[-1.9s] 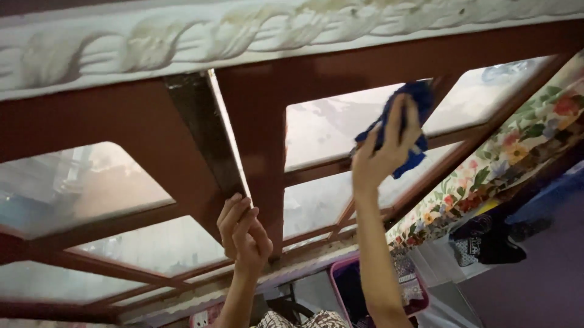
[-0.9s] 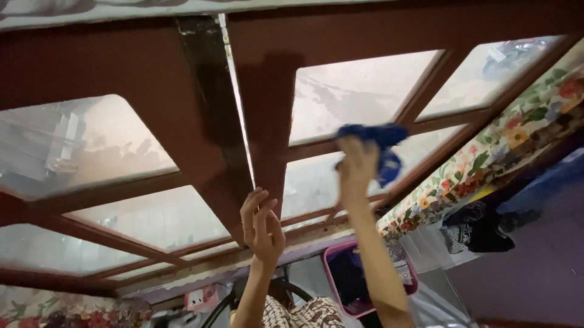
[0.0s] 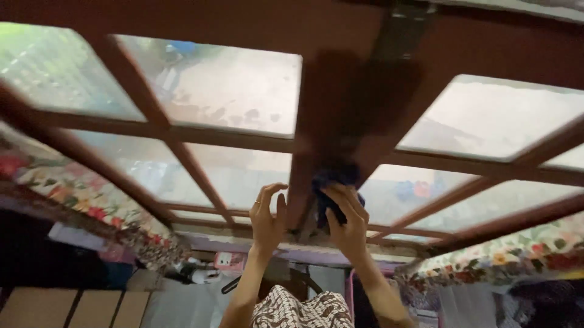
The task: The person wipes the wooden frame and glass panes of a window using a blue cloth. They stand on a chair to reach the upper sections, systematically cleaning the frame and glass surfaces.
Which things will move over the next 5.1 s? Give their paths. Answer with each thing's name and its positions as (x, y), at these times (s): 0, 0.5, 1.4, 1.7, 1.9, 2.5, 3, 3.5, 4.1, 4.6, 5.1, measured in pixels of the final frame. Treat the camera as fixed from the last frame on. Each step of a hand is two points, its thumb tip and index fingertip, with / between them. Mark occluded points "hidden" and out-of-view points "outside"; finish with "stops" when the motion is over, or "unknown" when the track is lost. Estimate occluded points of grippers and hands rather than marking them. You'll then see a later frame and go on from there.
blue cloth: (336, 191) (256, 127) (273, 131) (290, 140) (235, 133) (228, 125) (231, 128) (301, 99) (289, 222) (310, 242) (319, 270)
left hand: (278, 195)/(288, 186) (177, 164)/(175, 147) (181, 154)/(160, 130) (183, 156)/(161, 131) (181, 155)/(161, 130) (179, 157)/(160, 130) (180, 155)/(154, 126) (255, 165)/(255, 137) (271, 206)/(278, 194) (308, 232)/(305, 221) (307, 253)/(309, 250)
right hand: (331, 201)/(322, 188) (215, 121)/(204, 113) (241, 144)/(234, 141) (259, 150)/(252, 143) (207, 138)/(200, 129) (199, 129)/(185, 127) (204, 132)/(188, 129) (289, 113)/(301, 74) (300, 213)/(292, 198) (317, 227)/(321, 220) (329, 258)/(334, 253)

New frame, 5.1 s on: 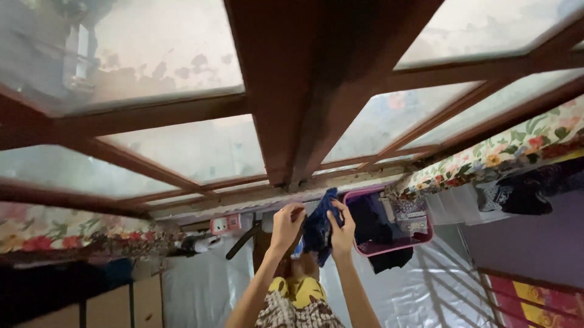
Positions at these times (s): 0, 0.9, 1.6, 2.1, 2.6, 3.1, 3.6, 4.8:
blue cloth: (321, 224) (308, 206) (315, 249) (313, 264) (322, 264) (353, 211) (379, 148) (372, 129)
left hand: (304, 210)/(305, 206) (296, 201)/(298, 196) (302, 242)/(304, 237) (304, 256)/(307, 252) (305, 249)/(308, 248) (311, 218)/(313, 215) (341, 180)/(343, 172) (328, 162)/(327, 152)
right hand: (328, 209)/(331, 202) (313, 204)/(310, 201) (317, 247)/(315, 241) (317, 261)/(313, 257) (323, 258)/(320, 254) (349, 209)/(342, 205) (359, 152)/(351, 148) (353, 136)/(345, 131)

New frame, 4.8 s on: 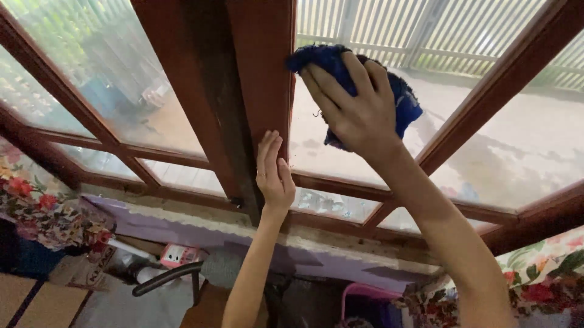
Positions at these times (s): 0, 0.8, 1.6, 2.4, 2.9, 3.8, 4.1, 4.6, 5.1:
blue cloth: (358, 91) (381, 154) (358, 165) (362, 98) (340, 172) (349, 186) (367, 193) outside (462, 203)
left hand: (278, 158)/(279, 138) (308, 191)/(305, 170) (304, 200)/(294, 177) (294, 204)/(291, 181) (290, 203)/(290, 181) (294, 204)/(290, 182) (293, 208)/(289, 187) (393, 185)/(401, 168) (420, 175)/(426, 154)
right hand: (318, 95)/(304, 78) (350, 150)/(340, 148) (334, 164)/(327, 166) (323, 91)/(311, 78) (318, 175)/(314, 180) (323, 189)/(316, 188) (354, 198)/(337, 191) (558, 109)/(578, 69) (434, 205)/(428, 200)

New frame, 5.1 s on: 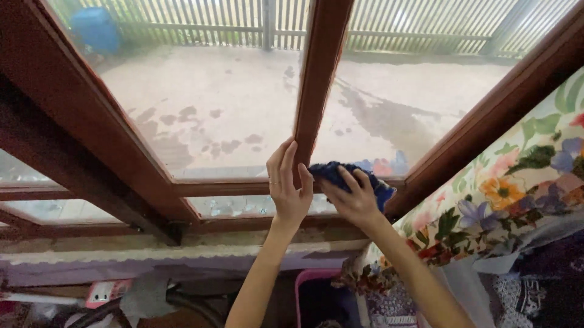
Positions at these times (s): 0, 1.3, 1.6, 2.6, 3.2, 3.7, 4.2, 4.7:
blue cloth: (353, 182) (347, 155) (346, 193) (402, 177) (403, 169) (431, 149) (422, 139) (388, 137)
left hand: (301, 164)/(296, 143) (309, 169)/(306, 154) (310, 167)/(316, 155) (312, 182)/(311, 162) (309, 194)/(308, 162) (305, 195)/(308, 161) (312, 188)/(316, 155) (315, 155)/(314, 122)
right hand: (329, 189)/(325, 185) (328, 159)/(318, 150) (320, 192)/(317, 191) (397, 183)/(402, 162) (396, 172)/(407, 150) (419, 155)/(432, 129) (418, 144)/(427, 116) (374, 129)/(382, 108)

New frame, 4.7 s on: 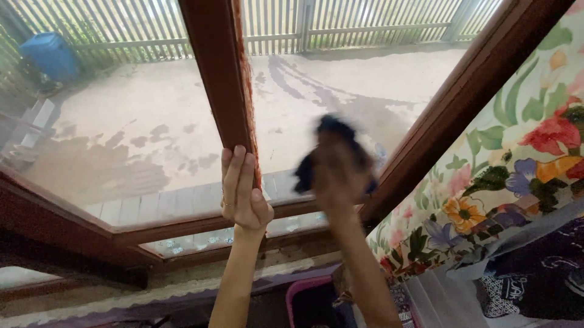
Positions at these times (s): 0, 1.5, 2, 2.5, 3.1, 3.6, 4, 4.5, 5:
blue cloth: (334, 159) (415, 133) (416, 89) (337, 143) (317, 200) (259, 247) (207, 248) (211, 257) (223, 250)
left hand: (254, 193)/(250, 155) (244, 147)/(237, 127) (247, 148)/(236, 131) (240, 157)/(237, 130) (219, 222)/(221, 197) (159, 301)/(153, 276) (113, 318)/(112, 292) (103, 320)/(106, 296) (138, 294)/(142, 272)
right hand: (319, 152)/(323, 129) (413, 122)/(424, 97) (404, 101)/(389, 51) (294, 111)/(285, 92) (291, 209)/(281, 211) (244, 270)/(238, 262) (186, 254)/(176, 251) (197, 269)/(198, 271) (209, 262)/(204, 262)

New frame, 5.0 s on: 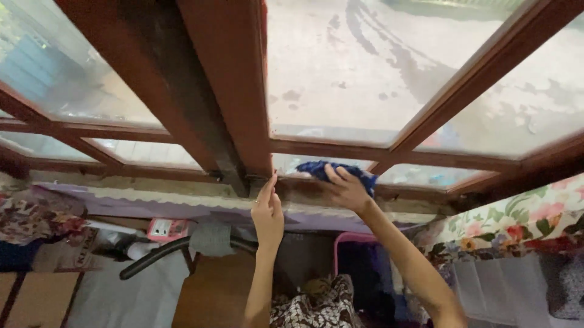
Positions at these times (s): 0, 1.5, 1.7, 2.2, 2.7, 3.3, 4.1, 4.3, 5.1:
blue cloth: (339, 176) (406, 184) (407, 192) (415, 189) (448, 188) (446, 189) (371, 206) (370, 209) (334, 213)
left hand: (272, 192)/(276, 174) (385, 182)/(391, 172) (382, 181)/(388, 170) (389, 182)/(398, 171) (402, 192)/(416, 175) (400, 192)/(412, 174) (346, 206)/(357, 190) (316, 208)/(323, 193) (263, 227)/(268, 214)
right hand: (325, 183)/(318, 182) (395, 187)/(394, 174) (398, 189)/(391, 178) (408, 189)/(409, 175) (446, 185)/(452, 180) (446, 189)/(454, 180) (366, 202)/(370, 187) (373, 214)/(377, 197) (331, 215)/(339, 200)

